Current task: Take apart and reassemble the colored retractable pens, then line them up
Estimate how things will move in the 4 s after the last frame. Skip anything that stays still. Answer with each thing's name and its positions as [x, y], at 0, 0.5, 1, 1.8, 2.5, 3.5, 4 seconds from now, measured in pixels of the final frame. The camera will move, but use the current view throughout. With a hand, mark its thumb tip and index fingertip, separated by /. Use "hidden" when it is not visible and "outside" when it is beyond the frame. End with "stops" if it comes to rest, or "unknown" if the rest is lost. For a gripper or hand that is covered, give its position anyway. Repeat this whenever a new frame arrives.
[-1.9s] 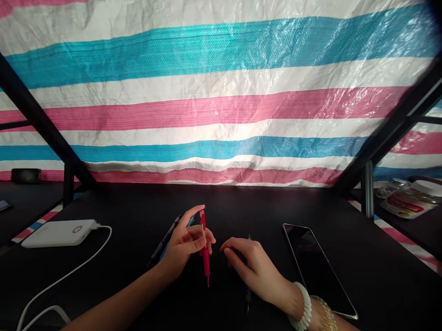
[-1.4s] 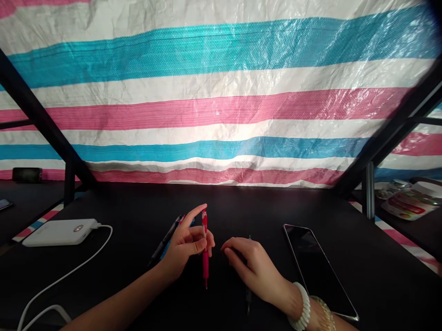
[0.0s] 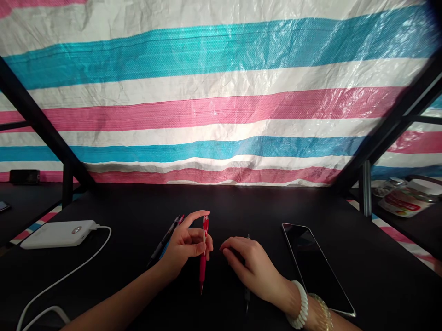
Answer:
red retractable pen: [204, 254] [200, 251] [190, 232] [194, 226] stops
gray and clear retractable pen: [247, 288] [247, 288] [247, 288] [247, 288] [238, 272] [220, 251] [220, 249]
left hand: [210, 244]/[209, 212] [206, 241]/[207, 212] [196, 223]/[194, 197] [193, 231]/[202, 213] [239, 288]/[244, 289] [219, 250]/[221, 249] [215, 245]/[214, 249]
right hand: [225, 248]/[221, 255] [227, 248]/[222, 254] [233, 235]/[229, 241] [239, 224]/[236, 230] [246, 216]/[242, 223] [225, 249]/[225, 264] [229, 250]/[229, 263]

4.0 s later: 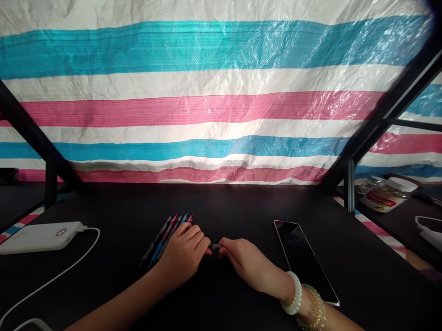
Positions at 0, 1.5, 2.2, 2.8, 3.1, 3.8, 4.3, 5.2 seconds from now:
gray and clear retractable pen: [213, 247] [210, 234] [213, 233] [211, 231] [210, 231] [211, 233] [210, 234] [214, 237]
left hand: [208, 243]/[208, 247] [201, 237]/[207, 230] [200, 233]/[206, 230] [199, 231]/[206, 228] [199, 231]/[205, 227] [197, 231]/[205, 227] [199, 232]/[207, 228] [204, 238]/[206, 226]
right hand: [222, 248]/[222, 261] [221, 232]/[227, 234] [224, 225]/[229, 234] [223, 227]/[228, 238] [222, 228]/[229, 238] [226, 224]/[225, 236] [225, 226]/[222, 237] [223, 247]/[229, 239]

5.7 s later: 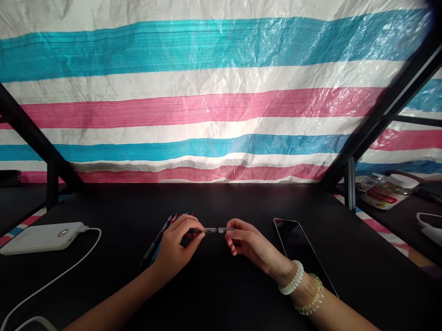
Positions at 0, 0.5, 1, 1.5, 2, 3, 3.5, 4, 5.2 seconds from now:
gray and clear retractable pen: [214, 230] [210, 226] [213, 221] [224, 217] [221, 217] [210, 222] [210, 223] stops
left hand: [201, 232]/[203, 232] [195, 221]/[191, 213] [190, 216]/[187, 213] [192, 217]/[187, 218] [195, 222]/[192, 219] [197, 225]/[192, 219] [197, 226]/[192, 221] stops
right hand: [227, 234]/[229, 232] [228, 228]/[229, 229] [234, 223]/[234, 224] [237, 219]/[238, 219] [241, 212]/[242, 215] [229, 221]/[227, 219] [231, 225]/[231, 222] [227, 224]/[231, 238] [228, 228]/[227, 226]

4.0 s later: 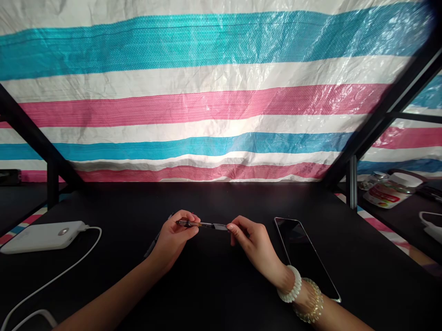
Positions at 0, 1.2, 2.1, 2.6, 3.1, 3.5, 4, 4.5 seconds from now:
gray and clear retractable pen: [209, 225] [209, 225] [208, 227] [205, 228] [204, 230] [205, 234] [204, 235] [203, 238]
left hand: [199, 228]/[192, 222] [199, 227]/[193, 222] [199, 228]/[193, 217] [198, 223]/[191, 208] [200, 227]/[191, 216] [201, 230]/[191, 222] [200, 234]/[190, 222] [200, 237]/[190, 228]
right hand: [227, 223]/[231, 237] [228, 227]/[227, 226] [227, 228]/[233, 246] [224, 235]/[222, 238] [222, 238]/[227, 245] [221, 242]/[235, 255] [217, 243]/[231, 264] [217, 247]/[234, 264]

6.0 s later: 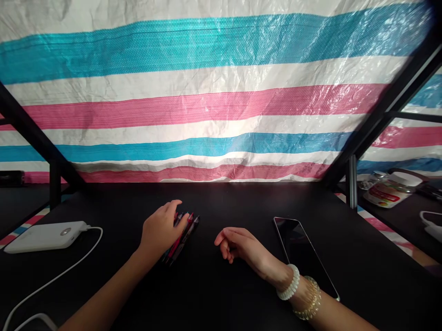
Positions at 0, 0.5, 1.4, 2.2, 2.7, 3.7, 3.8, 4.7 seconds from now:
red retractable pen: [179, 240] [178, 240] [192, 237] [203, 244] [212, 244] [217, 244] stops
gray and clear retractable pen: [185, 239] [185, 239] [197, 240] [208, 246] [216, 247] [222, 246] stops
blue retractable pen: hidden [179, 229] [189, 233] [199, 245] [208, 246] [212, 245] stops
pen with gray grip and red top: hidden [175, 225] [186, 231] [194, 247] [203, 247] [208, 247] stops
pen with blue grip and pink top: hidden [171, 224] [183, 227] [189, 250] [198, 250] [204, 249] stops
dark pen with gray grip: hidden hidden hidden [183, 253] [193, 253] [199, 253] stops
left hand: [185, 213]/[181, 203] [189, 231]/[167, 216] [200, 236]/[182, 232] [204, 232]/[187, 238] [207, 236]/[195, 234] [207, 233]/[200, 236] [205, 231]/[200, 235] [217, 256]/[220, 224]
right hand: [222, 228]/[218, 245] [220, 232]/[217, 245] [220, 236]/[218, 243] [225, 234]/[221, 234] [226, 232]/[222, 231] [230, 230]/[225, 228] [230, 230]/[224, 228] [232, 238]/[215, 228]

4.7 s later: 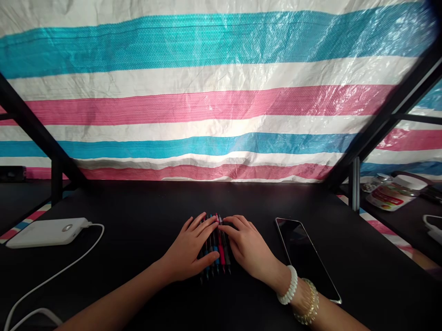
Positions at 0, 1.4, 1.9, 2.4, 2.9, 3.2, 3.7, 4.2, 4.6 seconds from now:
pen with blue grip and pink top: [207, 250] [208, 248] [208, 252] [208, 254] [208, 255] [209, 259] stops
dark pen with gray grip: [202, 253] [203, 256] [203, 261] [204, 262] [204, 262] [204, 266] stops
left hand: [218, 255]/[222, 224] [203, 234]/[206, 236] [211, 242]/[218, 233] [209, 239]/[217, 234] [209, 241]/[214, 238] [211, 245]/[219, 237] stops
right hand: [233, 238]/[217, 228] [233, 237]/[218, 233] [232, 234]/[220, 231] [234, 231]/[223, 228] [237, 231]/[226, 231] [234, 234]/[223, 233] [231, 235]/[219, 235] [233, 234]/[219, 223] [233, 234]/[219, 226]

